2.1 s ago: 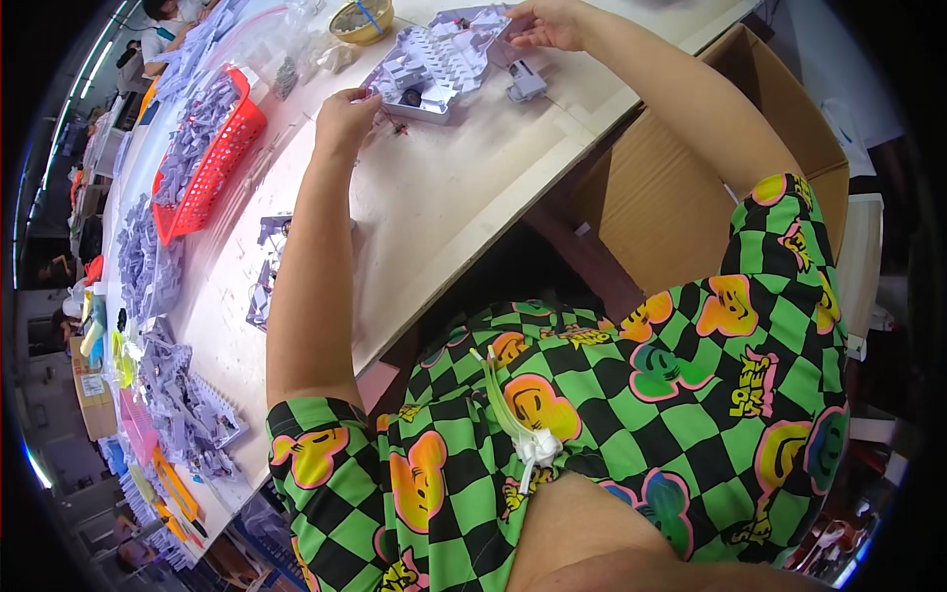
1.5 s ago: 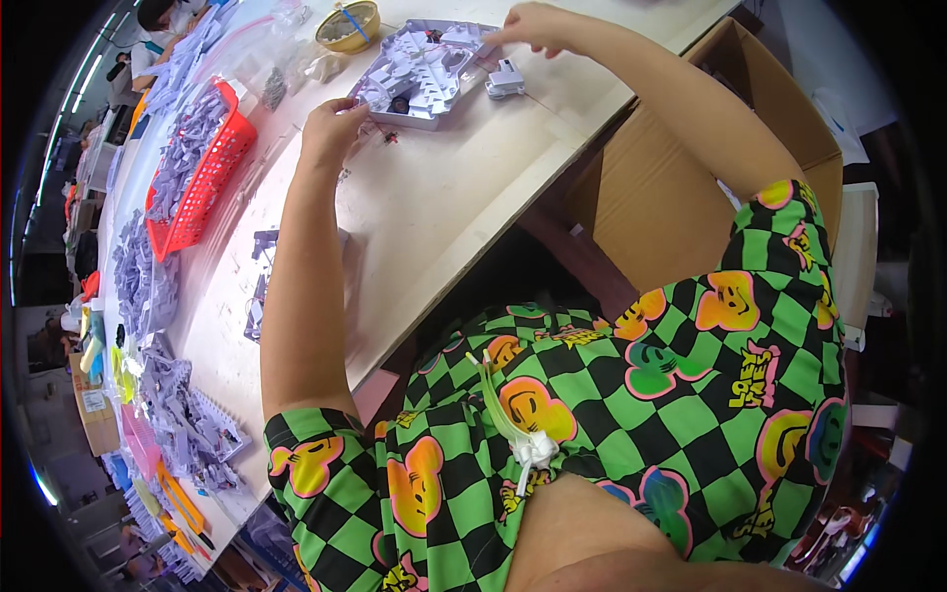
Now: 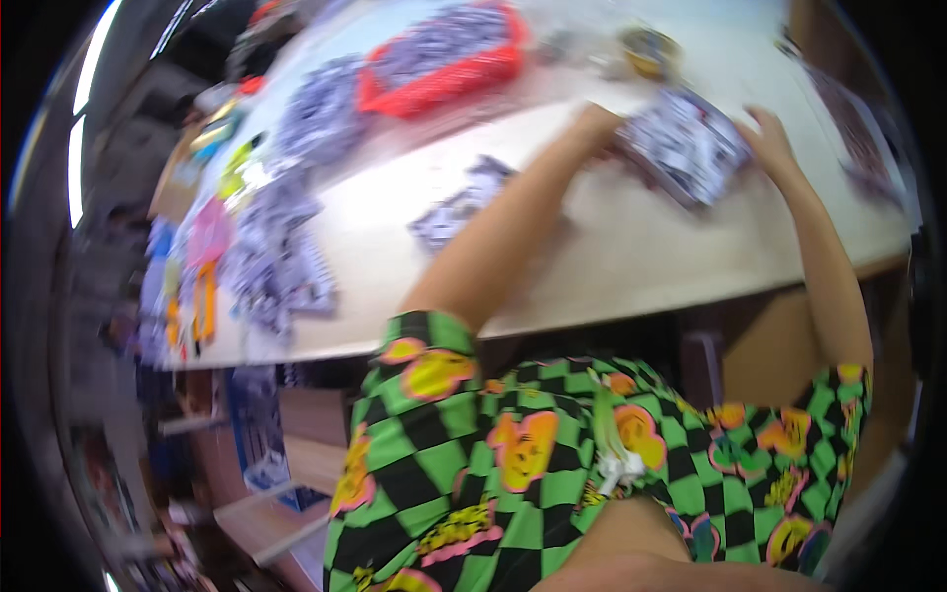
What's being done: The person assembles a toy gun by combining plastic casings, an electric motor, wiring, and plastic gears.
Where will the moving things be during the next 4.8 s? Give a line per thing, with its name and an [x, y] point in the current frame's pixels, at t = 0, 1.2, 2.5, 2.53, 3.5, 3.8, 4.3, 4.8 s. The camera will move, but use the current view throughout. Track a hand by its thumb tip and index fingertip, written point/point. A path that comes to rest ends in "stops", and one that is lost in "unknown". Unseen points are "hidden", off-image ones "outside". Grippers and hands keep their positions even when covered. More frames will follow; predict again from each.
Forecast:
gray toy gun casing with wires: [682, 145] [671, 148] [637, 196] [634, 198] [592, 216] [588, 221] [580, 209] [571, 244]
gray toy gun casing with motor: [463, 206] [463, 206] [518, 214] [517, 215] [520, 247] [529, 256] [518, 243] hidden
small gray plastic box part: hidden [682, 170] [674, 218] [673, 220] [610, 255] [600, 260] stops
left hand: [630, 119]/[625, 121] [634, 150]/[630, 151] [516, 228]/[486, 189] [518, 228]/[485, 190] [571, 200]/[554, 205] [579, 217]/[562, 219] [560, 198]/[550, 212] [536, 265]/[537, 257]
right hand: [731, 119]/[739, 108] [702, 160]/[695, 159] [684, 210]/[672, 211] [683, 211]/[670, 212] [632, 237]/[620, 234] [635, 236]/[617, 240] [610, 219]/[602, 225] [600, 271]/[585, 275]

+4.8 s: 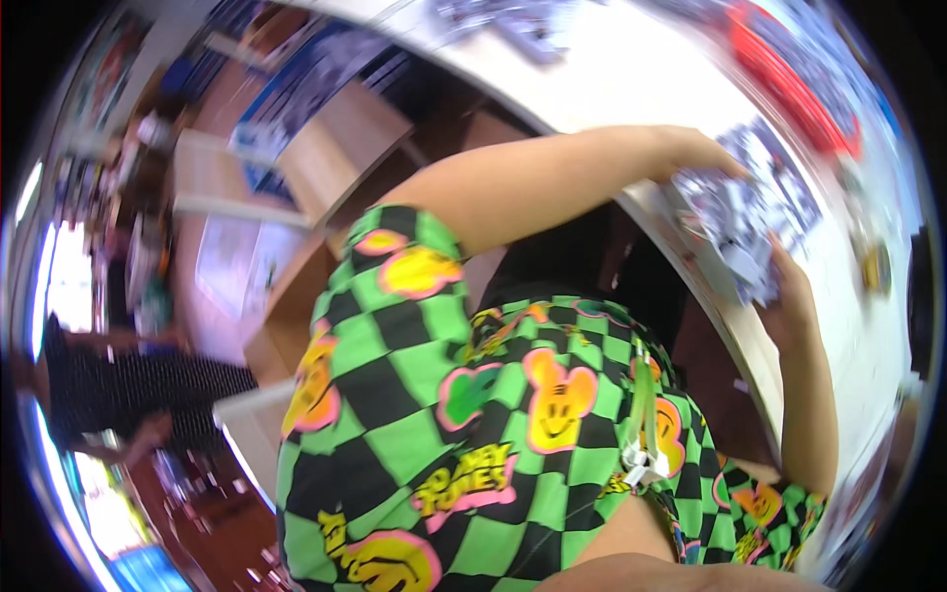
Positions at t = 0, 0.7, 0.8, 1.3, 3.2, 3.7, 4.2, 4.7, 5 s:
gray toy gun casing with wires: [744, 210] [725, 190] [728, 186] [723, 221] [723, 221] [793, 265] [789, 269] [713, 312] [640, 320]
small gray plastic box part: [754, 235] [753, 240] [752, 241] hidden hidden [786, 301] [767, 314] [741, 332] [694, 335]
left hand: [744, 184]/[734, 184] [725, 164]/[722, 176] [730, 156]/[723, 171] [498, 250]/[487, 229] [523, 348]/[514, 348] [784, 223]/[757, 219] [794, 258]/[782, 255] [718, 265]/[715, 277] [657, 259]/[660, 273]
right hand: [770, 241]/[751, 234] [751, 207]/[736, 212] [760, 201]/[746, 206] [797, 252]/[778, 245] [807, 262]/[794, 255] [827, 284]/[809, 275] [812, 285]/[787, 286] [760, 299]/[734, 302] [721, 287]/[690, 291]

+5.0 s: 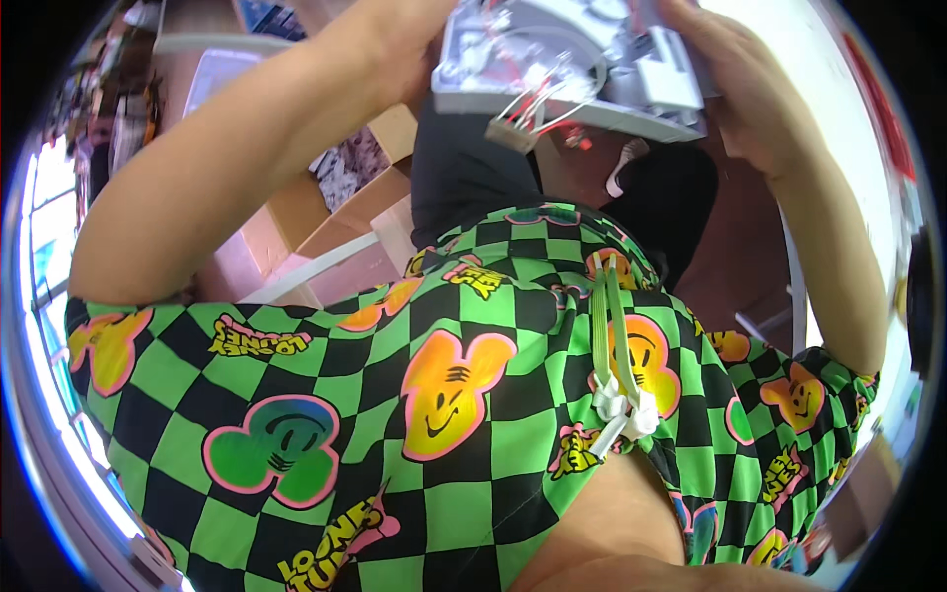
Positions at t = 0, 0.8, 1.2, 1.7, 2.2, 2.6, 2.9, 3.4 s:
gray toy gun casing with wires: [565, 59] [441, 127] [350, 128] [409, 55] [427, 107] [423, 114] [420, 117] [321, 225]
gray toy gun casing with motor: hidden [496, 107] [400, 97] hidden hidden hidden hidden hidden
small gray plastic box part: [666, 71] [464, 170] [371, 168] [441, 79] hidden hidden hidden hidden
left hand: outside [417, 124]/[414, 124] [335, 127]/[341, 123] [385, 57]/[397, 62] [410, 116]/[428, 114] [432, 127]/[437, 128] [426, 144]/[415, 152] [511, 316]/[536, 300]
right hand: outside/[635, 13] [464, 130]/[469, 146] [374, 127]/[399, 133] [424, 41]/[455, 46] [427, 84]/[439, 88] [433, 95]/[440, 78] [409, 89]/[414, 63] [557, 270]/[545, 261]

